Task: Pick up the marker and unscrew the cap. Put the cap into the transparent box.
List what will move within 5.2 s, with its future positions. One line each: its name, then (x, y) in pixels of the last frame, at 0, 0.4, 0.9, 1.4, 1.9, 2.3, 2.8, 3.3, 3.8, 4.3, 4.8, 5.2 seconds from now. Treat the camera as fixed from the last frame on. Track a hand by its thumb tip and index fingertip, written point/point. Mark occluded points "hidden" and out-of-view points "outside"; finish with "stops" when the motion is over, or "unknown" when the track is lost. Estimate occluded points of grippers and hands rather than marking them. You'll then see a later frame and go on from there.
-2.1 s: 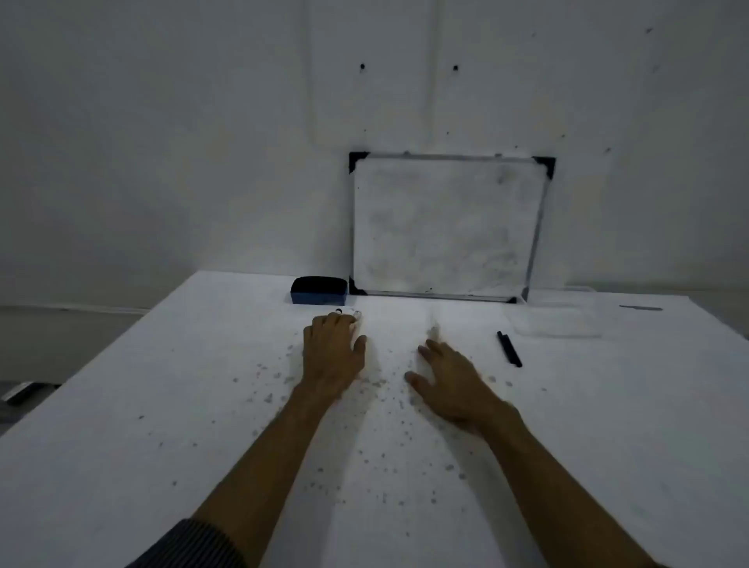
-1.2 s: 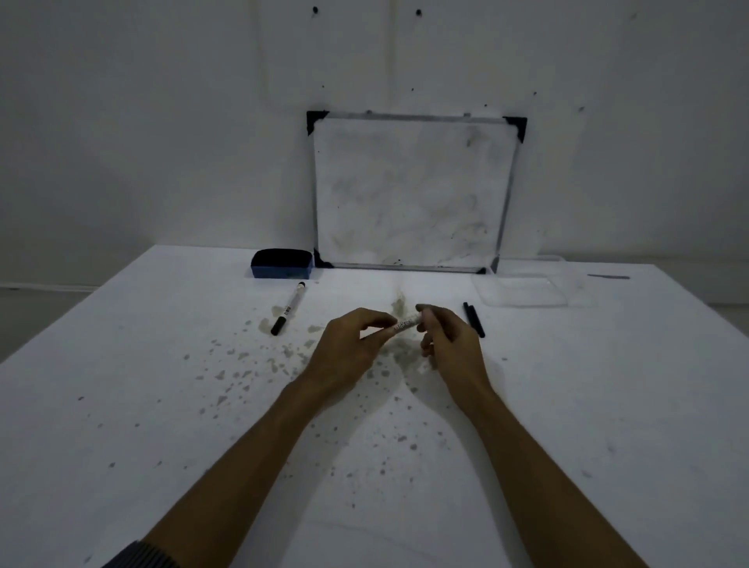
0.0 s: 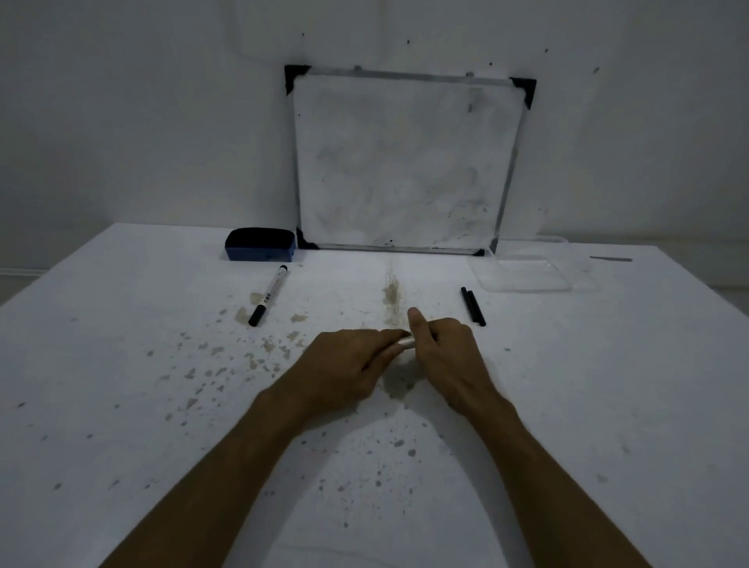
white marker with red print: (394, 347) (393, 352) (352, 348) (346, 310) (435, 289) (408, 303) (433, 303) (428, 317) (421, 332) (444, 355) stops
white and black marker end cap: hidden hidden (417, 330) (396, 345) stops
black ink cartridge: hidden hidden hidden hidden hidden (356, 338) (378, 322) (367, 326) (381, 322) (519, 273) (537, 260) (533, 270)
left hand: (399, 347)/(406, 329) (400, 336)/(410, 363) (353, 305)/(373, 317) (320, 284)/(338, 288) (357, 307)/(395, 315) (370, 310)/(399, 317) (366, 323)/(384, 319) (367, 316)/(372, 324) (378, 319)/(386, 315) (514, 269)/(518, 269) (535, 260)/(532, 255) (541, 239)/(538, 233)
right hand: (413, 308)/(423, 356) (413, 308)/(418, 353) (394, 328)/(403, 323) (372, 348)/(392, 295) (439, 278)/(424, 291) (406, 295)/(400, 296) (438, 289)/(421, 290) (421, 319)/(426, 326) (438, 331)/(443, 321) (546, 320)/(557, 306) (549, 315)/(556, 303) (550, 314)/(556, 303)

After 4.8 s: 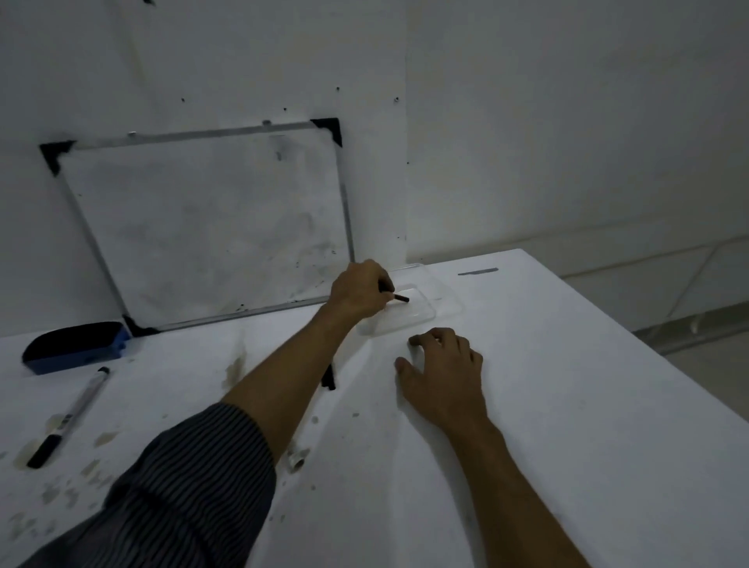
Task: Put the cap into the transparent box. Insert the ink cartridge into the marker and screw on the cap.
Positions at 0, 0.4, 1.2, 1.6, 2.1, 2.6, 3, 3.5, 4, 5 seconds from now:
white marker with red print: (291, 449) (291, 449) (294, 410) (196, 397) (181, 409) (197, 406) (179, 415) (189, 417) (172, 433) (152, 430)
white and black marker end cap: (297, 461) (297, 461) (297, 461) (297, 461) (297, 461) (297, 461) (297, 461) (297, 461) (297, 461) (227, 403)
black ink cartridge: (331, 377) (331, 377) (331, 377) (327, 367) (299, 332) (259, 358) (268, 364) (244, 381) hidden hidden
left hand: (392, 296)/(390, 290) (382, 277)/(382, 270) (284, 421)/(297, 405) (207, 389)/(211, 370) (185, 403)/(202, 405) (200, 400)/(221, 397) (183, 409)/(199, 389) (198, 418)/(207, 395) (191, 415)/(206, 394) (164, 419)/(184, 393)
right hand: (402, 359)/(414, 340) (402, 358)/(413, 341) (326, 417)/(343, 381) (319, 394)/(338, 382) (306, 363)/(304, 354) (273, 366)/(268, 360) (281, 365)/(278, 359) (240, 384)/(234, 370) (205, 434)/(236, 386) (235, 399)/(232, 381)

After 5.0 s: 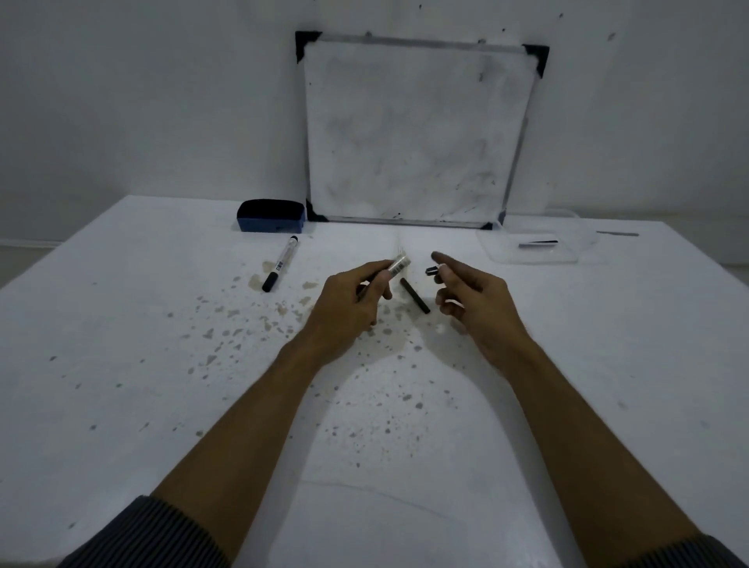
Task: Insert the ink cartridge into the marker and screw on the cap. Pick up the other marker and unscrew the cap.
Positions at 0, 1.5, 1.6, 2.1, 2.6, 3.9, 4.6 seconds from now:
white marker with red print: (385, 275) (399, 291) (398, 292) (414, 305) (480, 262) (483, 273) (483, 273)
white marker with black print: (280, 263) (280, 263) (280, 263) (280, 263) (280, 263) (284, 264) (432, 278)
white and black marker end cap: (437, 272) (419, 282) (419, 283) (445, 299) hidden (492, 298) (492, 298)
black marker end cap: (294, 238) (294, 238) (294, 238) (294, 238) (294, 238) (300, 240) (416, 257)
left hand: (385, 272)/(394, 259) (399, 286)/(411, 281) (398, 287)/(410, 283) (408, 305)/(403, 290) (398, 288)/(374, 257) (276, 272)/(274, 277) (382, 262)/(388, 282)
right hand: (442, 271)/(434, 259) (429, 279)/(423, 277) (429, 280)/(423, 277) (417, 313)/(414, 294) (494, 275)/(500, 282) (372, 295)/(376, 283) (428, 258)/(407, 273)

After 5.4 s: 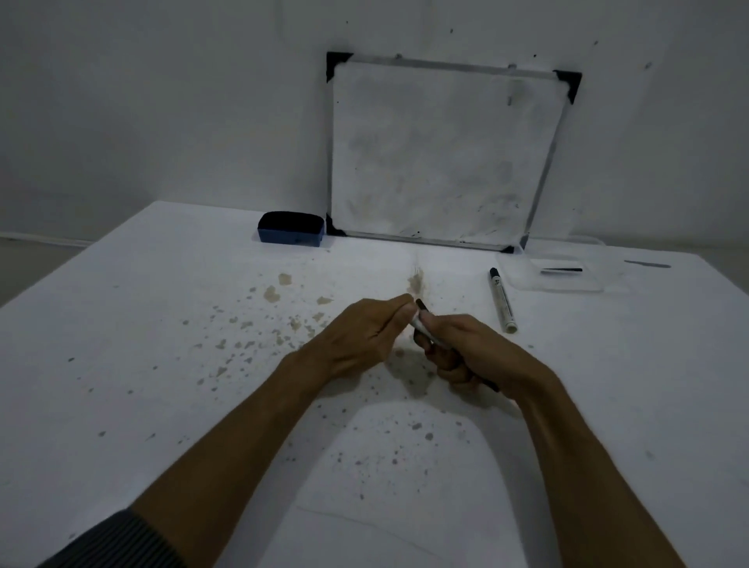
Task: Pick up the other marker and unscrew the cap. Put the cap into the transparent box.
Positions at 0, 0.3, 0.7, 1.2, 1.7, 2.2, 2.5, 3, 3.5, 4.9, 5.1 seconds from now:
white marker with black print: (448, 350) (438, 355) (440, 358) (436, 367) (441, 349) (432, 337) (414, 303) (377, 269) (385, 289) hidden (377, 322)
black marker end cap: hidden hidden hidden hidden (382, 295) (384, 321) (407, 343) (453, 388) stops
black ink cartridge: hidden hidden hidden hidden hidden hidden hidden hidden (439, 319) (507, 318) (573, 300)
left hand: (409, 305)/(404, 330) (397, 307)/(388, 336) (401, 302)/(391, 339) (398, 307)/(383, 340) (382, 292)/(379, 306) (385, 310)/(381, 303) (382, 274)/(407, 281) (393, 268)/(403, 274) (394, 279)/(401, 297) (443, 301)/(429, 285) (468, 290)/(463, 279)
right hand: (419, 313)/(429, 352) (408, 316)/(395, 345) (407, 317)/(401, 352) (406, 321)/(402, 352) (414, 304)/(402, 322) (431, 298)/(419, 291) (441, 290)/(441, 274) (454, 281)/(422, 289) (426, 302)/(419, 314) (513, 317)/(509, 317) (582, 302)/(576, 301)

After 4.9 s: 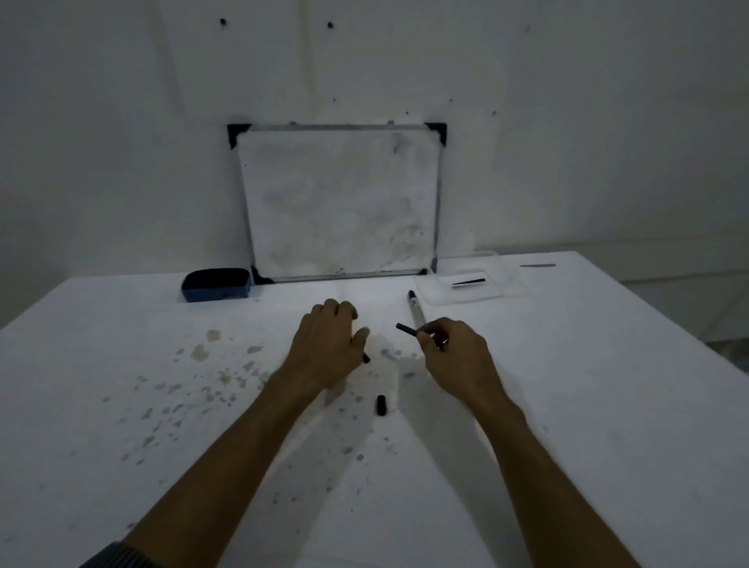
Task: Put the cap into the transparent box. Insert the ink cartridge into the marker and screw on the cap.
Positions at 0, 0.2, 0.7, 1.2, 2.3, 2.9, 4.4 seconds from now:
white marker with black print: hidden (300, 360) (300, 360) (300, 360) (292, 339) (304, 326) (296, 338)
black ink cartridge: (418, 334) (469, 308) (458, 277) (451, 276) stops
black ink cartridge: (365, 357) (365, 357) (365, 357) (365, 357) (352, 324) (342, 315) (351, 326)
left hand: (363, 329)/(350, 316) (388, 314)/(383, 305) (391, 314)/(384, 303) (394, 311)/(382, 308) (303, 332)/(301, 336) (310, 330)/(315, 319) (309, 334)/(312, 319)
right hand: (422, 332)/(421, 332) (476, 308)/(473, 308) (464, 274)/(463, 275) (457, 262)/(452, 262) (366, 335)/(367, 337) (323, 334)/(332, 325) (367, 328)/(362, 323)

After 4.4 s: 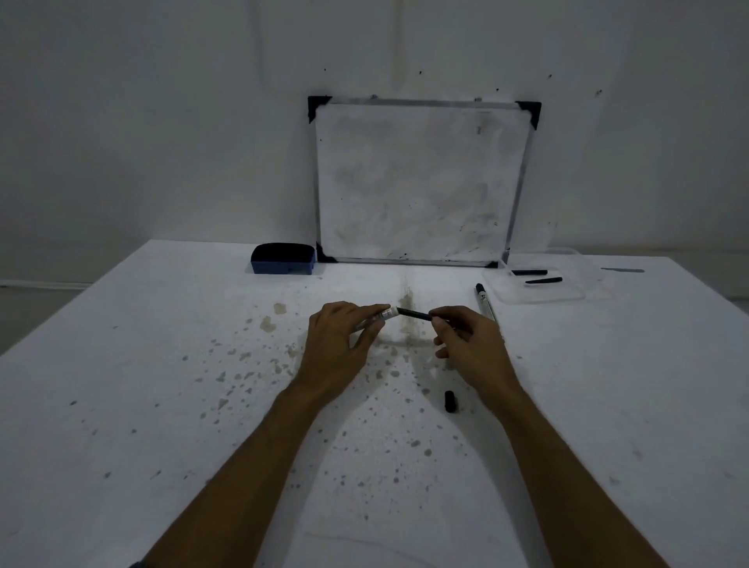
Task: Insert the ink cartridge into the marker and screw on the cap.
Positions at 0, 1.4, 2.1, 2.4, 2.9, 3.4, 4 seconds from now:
white marker with black print: (370, 321) (395, 351) (390, 336) (390, 336) (395, 337) (398, 337) (417, 344)
black marker end cap: (451, 402) hidden (426, 322) (424, 324) (417, 326) (417, 329) (457, 349)
left hand: (379, 318)/(381, 303) (405, 348)/(410, 333) (400, 333)/(403, 317) (400, 333)/(403, 318) (396, 332)/(409, 323) (401, 331)/(411, 324) (400, 312)/(402, 289)
right hand: (439, 319)/(433, 313) (440, 393)/(441, 386) (435, 317)/(428, 313) (432, 317)/(427, 314) (424, 326)/(418, 315) (423, 326)/(417, 315) (428, 347)/(430, 337)

